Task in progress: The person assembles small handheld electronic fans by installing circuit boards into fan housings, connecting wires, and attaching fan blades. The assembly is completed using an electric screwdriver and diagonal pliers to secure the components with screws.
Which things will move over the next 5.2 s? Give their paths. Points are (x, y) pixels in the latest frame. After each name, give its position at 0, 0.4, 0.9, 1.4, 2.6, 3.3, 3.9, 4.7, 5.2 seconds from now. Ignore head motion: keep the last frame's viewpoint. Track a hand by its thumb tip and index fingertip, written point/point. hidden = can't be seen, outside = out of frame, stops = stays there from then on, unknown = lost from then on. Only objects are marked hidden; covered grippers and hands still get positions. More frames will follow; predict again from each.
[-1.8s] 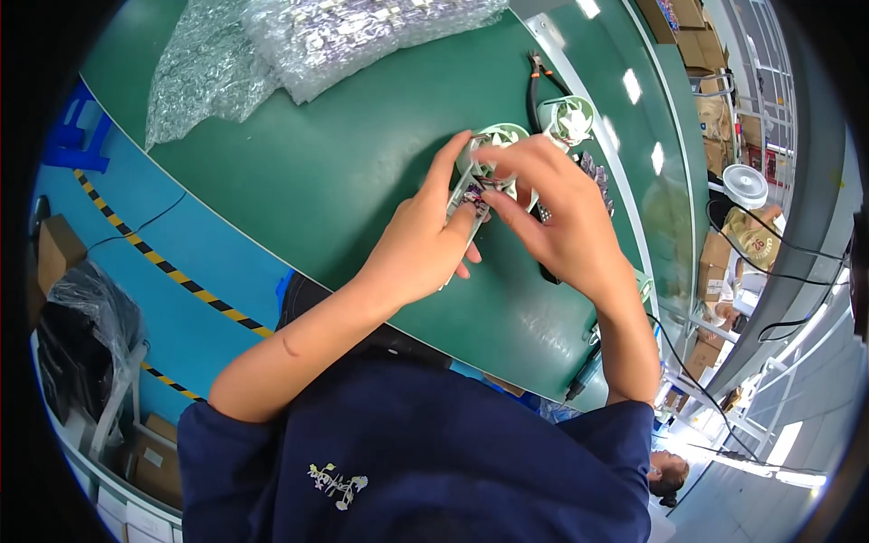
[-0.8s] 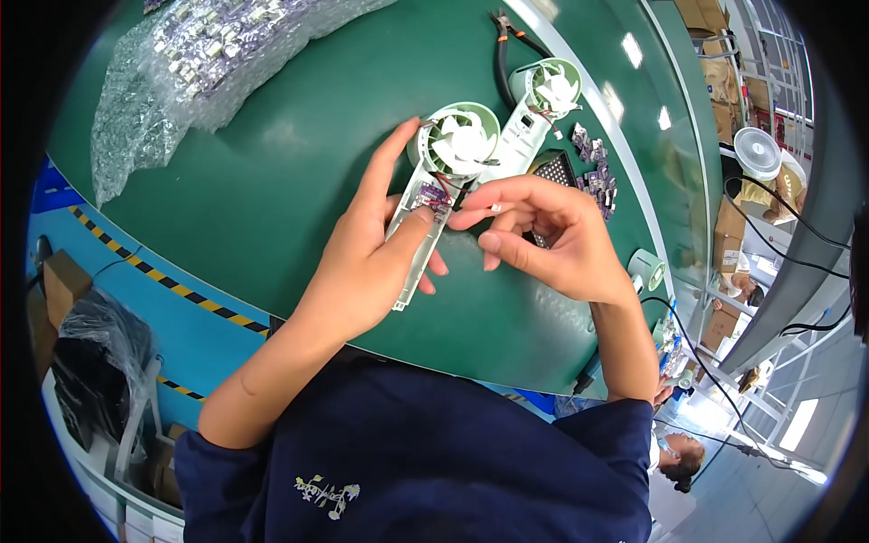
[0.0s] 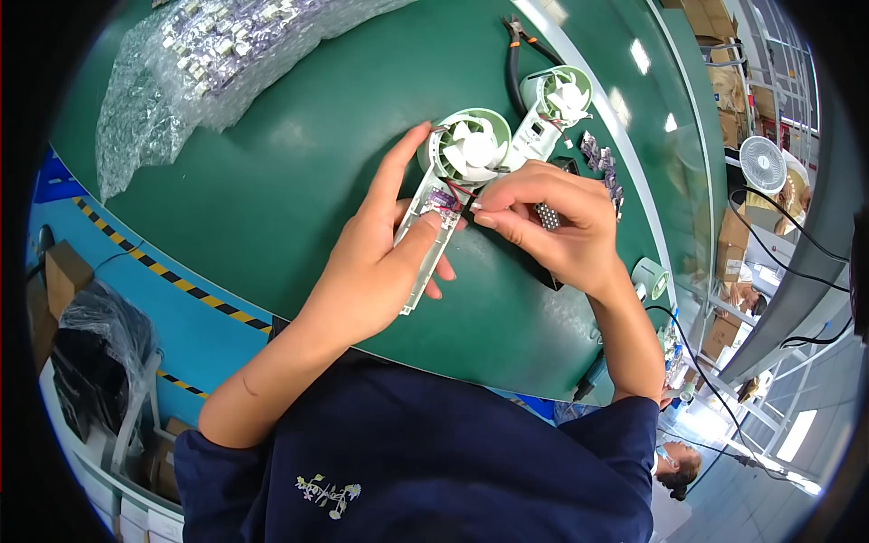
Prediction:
pale green handheld fan housing: (444, 198) (443, 196) (444, 197) (444, 197) (458, 182) (458, 186) (457, 191) (444, 200) (433, 220)
left hand: (443, 214)/(420, 136) (442, 214)/(423, 136) (443, 213)/(426, 135) (453, 208)/(440, 135) (457, 203)/(447, 133) (458, 197)/(448, 131) (453, 204)/(454, 141) (441, 204)/(429, 121) (418, 198)/(394, 120)
right hand: (491, 214)/(488, 198) (488, 227)/(483, 208) (495, 211)/(483, 198) (489, 209)/(473, 195) (492, 208)/(458, 183) (491, 202)/(454, 180) (489, 193)/(472, 168) (525, 253)/(523, 215) (469, 243)/(479, 195)

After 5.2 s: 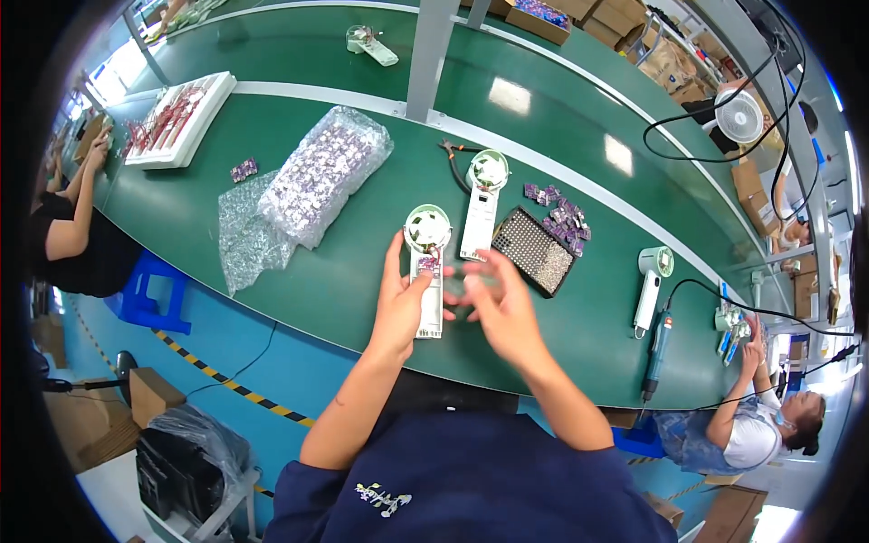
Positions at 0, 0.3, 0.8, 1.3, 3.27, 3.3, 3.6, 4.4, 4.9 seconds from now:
pale green handheld fan housing: (428, 265) (429, 266) (420, 258) (555, 106) (615, 128) stops
pale green handheld fan housing: (372, 46) (372, 46) (372, 46) (372, 46) (428, 71) (442, 69) (500, 90) (424, 282) (435, 290)
small purple circuit board: hidden hidden hidden hidden hidden hidden hidden (538, 236) (476, 301)
left hand: (429, 268)/(404, 230) (427, 272)/(402, 239) (417, 270)/(396, 226) (555, 111)/(557, 101) (435, 45)/(430, 42) (445, 44)/(441, 40) (496, 62)/(495, 55) (412, 278)/(419, 258) (422, 283)/(432, 265)
right hand: (466, 281)/(469, 255) (453, 215)/(442, 190) (438, 206)/(417, 205) (568, 82)/(556, 81) (592, 194)/(581, 196) (600, 196)/(588, 197) (582, 193)/(571, 190) (534, 240)/(530, 219) (474, 316)/(476, 287)

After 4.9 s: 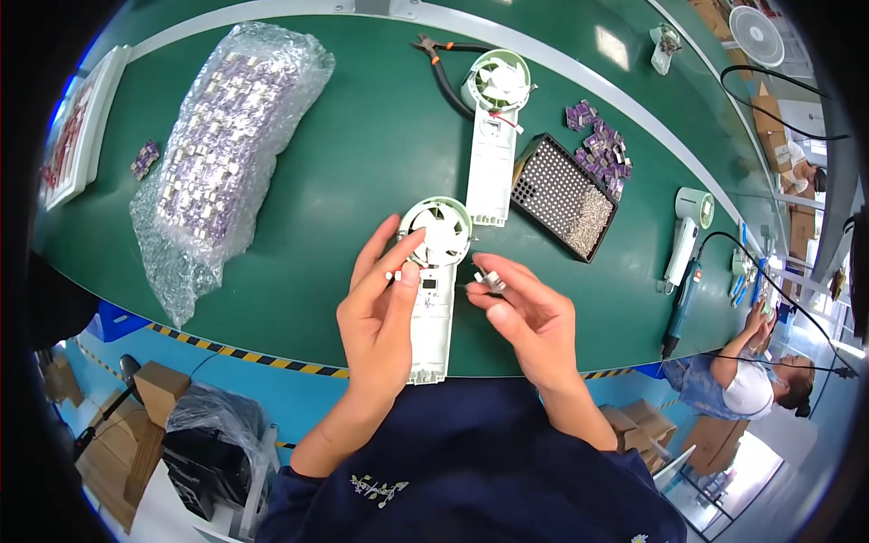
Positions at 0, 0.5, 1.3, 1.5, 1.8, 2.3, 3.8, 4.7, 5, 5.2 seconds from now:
small purple circuit board: (490, 281) (434, 294) (436, 299) (436, 298) (436, 298) (434, 296) (418, 291) (420, 298) (428, 301) (433, 299)
teal electric screwdriver: (682, 305) (682, 305) (682, 305) (682, 305) (682, 305) (682, 305) (675, 317) (731, 314) (705, 239) (692, 233)
left hand: (412, 268)/(422, 235) (401, 272)/(416, 241) (417, 290)/(412, 241) (422, 297)/(411, 242) (422, 298)/(410, 243) (425, 296)/(410, 240) (406, 287)/(387, 233) (407, 295)/(384, 242) (415, 300)/(392, 246) (417, 305)/(396, 248)
right hand: (489, 305)/(489, 259) (436, 313)/(446, 276) (438, 314)/(436, 284) (438, 313)/(435, 282) (439, 313)/(434, 283) (565, 286)/(587, 255) (672, 254)/(683, 263) (751, 372)/(770, 281) (734, 325)/(751, 187) (729, 320)/(739, 167)

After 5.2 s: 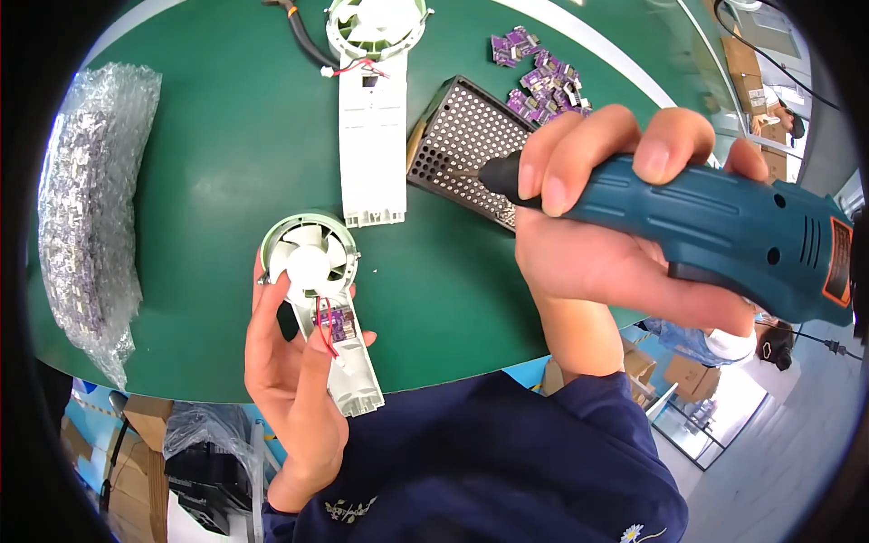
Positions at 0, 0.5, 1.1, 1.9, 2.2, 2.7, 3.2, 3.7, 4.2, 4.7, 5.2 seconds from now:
pale green handheld fan housing: (329, 311) (330, 311) (335, 306) (347, 312) (359, 294) (310, 236) (316, 289) (340, 298) (339, 307) (338, 313) (337, 315)
small purple circuit board: (338, 323) (338, 322) (343, 310) (350, 316) (361, 293) (339, 291) (322, 289) (342, 302) (341, 309) (338, 318) (338, 319)
teal electric screwdriver: (686, 217) (680, 242) (541, 492) (505, 514) (550, 502) (370, 394) (605, 241) (604, 268) stops
left hand: (321, 333)/(283, 268) (324, 330)/(290, 266) (333, 319)/(295, 253) (345, 312)/(309, 246) (351, 307)/(322, 239) (315, 297)/(290, 236) (310, 301)/(274, 234) (341, 313)/(310, 247) (340, 327)/(309, 254) stops
right hand: (728, 355)/(780, 147) (711, 362)/(762, 134) outside outside outside (369, 447)/(305, 303) (592, 247)/(583, 245) (575, 274)/(593, 252) (391, 324)/(352, 323) (367, 324)/(351, 308) (368, 309)/(339, 308)

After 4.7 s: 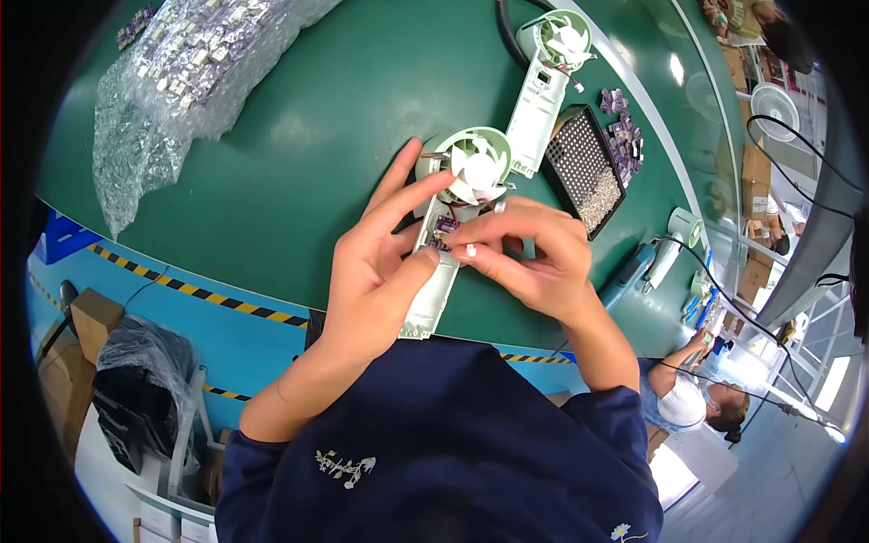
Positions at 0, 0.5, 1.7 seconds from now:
left hand: (434, 251)/(447, 171) (435, 248)/(450, 169) (429, 225)/(428, 188)
right hand: (463, 250)/(463, 227) (475, 234)/(463, 219) (463, 239)/(478, 222)

